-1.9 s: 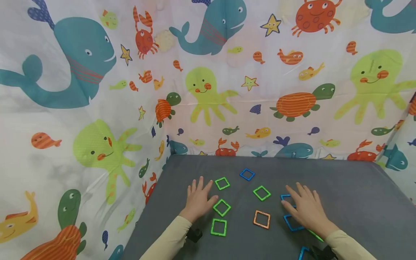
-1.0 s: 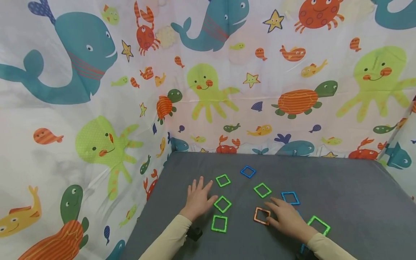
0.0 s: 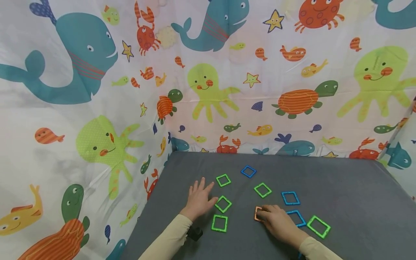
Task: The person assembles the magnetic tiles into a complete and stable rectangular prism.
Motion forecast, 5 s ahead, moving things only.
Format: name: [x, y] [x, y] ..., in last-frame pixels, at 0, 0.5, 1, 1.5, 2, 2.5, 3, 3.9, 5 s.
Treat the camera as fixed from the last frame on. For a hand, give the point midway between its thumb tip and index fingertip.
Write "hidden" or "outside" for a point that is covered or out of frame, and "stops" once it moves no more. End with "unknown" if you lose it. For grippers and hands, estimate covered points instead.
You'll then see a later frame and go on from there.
green square magnetic tile: [223, 204] [223, 204] [223, 204] [223, 204] [224, 204] [226, 204] [235, 204] [246, 207] [248, 208]
left hand: [217, 189] [219, 190] [220, 192] [223, 195] [228, 200] [230, 201] [238, 203] [250, 207] [253, 208]

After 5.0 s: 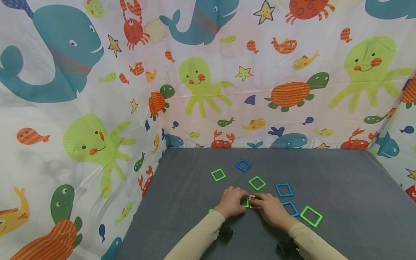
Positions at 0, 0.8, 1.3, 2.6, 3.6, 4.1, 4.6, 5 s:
green square magnetic tile: [214, 216] [214, 216] [217, 217] [218, 218] [219, 215] [218, 203] [221, 194] [224, 192]
left hand: [248, 201] [238, 202] [225, 213] [222, 219] [224, 215] [223, 203] [226, 193] [229, 191]

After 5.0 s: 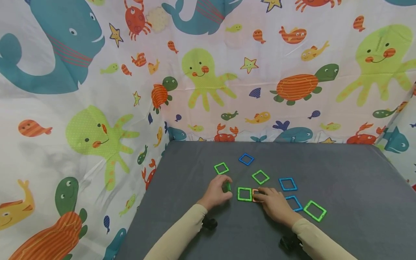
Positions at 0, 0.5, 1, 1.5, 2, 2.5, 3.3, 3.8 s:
green square magnetic tile: [228, 187] [232, 189] [236, 190] stops
left hand: [232, 186] [236, 188] [238, 190] stops

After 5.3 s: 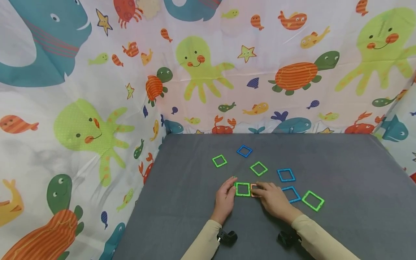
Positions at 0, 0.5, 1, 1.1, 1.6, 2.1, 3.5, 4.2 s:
blue square magnetic tile: [286, 176] [286, 176] [286, 176] [286, 176] [283, 175] [283, 174] [292, 170] [286, 169]
right hand: [256, 191] [256, 191] [258, 186] [263, 180] [279, 175] [280, 175] [296, 167] [291, 164]

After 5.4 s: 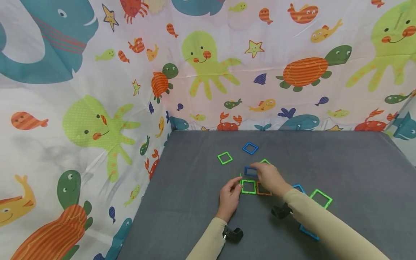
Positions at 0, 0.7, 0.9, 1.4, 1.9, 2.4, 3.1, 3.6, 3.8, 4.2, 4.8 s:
right hand: [254, 167] [252, 170] [252, 170] [251, 171] [251, 171] [251, 173] [260, 165] [262, 169] [263, 169] [267, 166] [276, 164]

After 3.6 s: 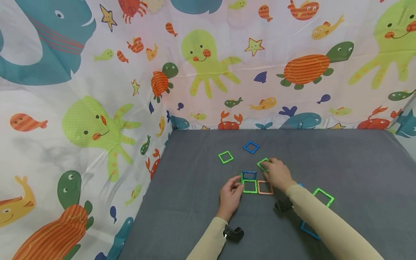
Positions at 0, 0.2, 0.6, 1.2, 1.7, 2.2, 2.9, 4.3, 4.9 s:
green square magnetic tile: [265, 165] [264, 165] [267, 165] [271, 167] [266, 170] [265, 171] [265, 175] stops
right hand: [263, 168] [264, 169] [268, 166] [277, 163] [272, 166] [271, 167] [270, 171] [263, 184] [262, 184]

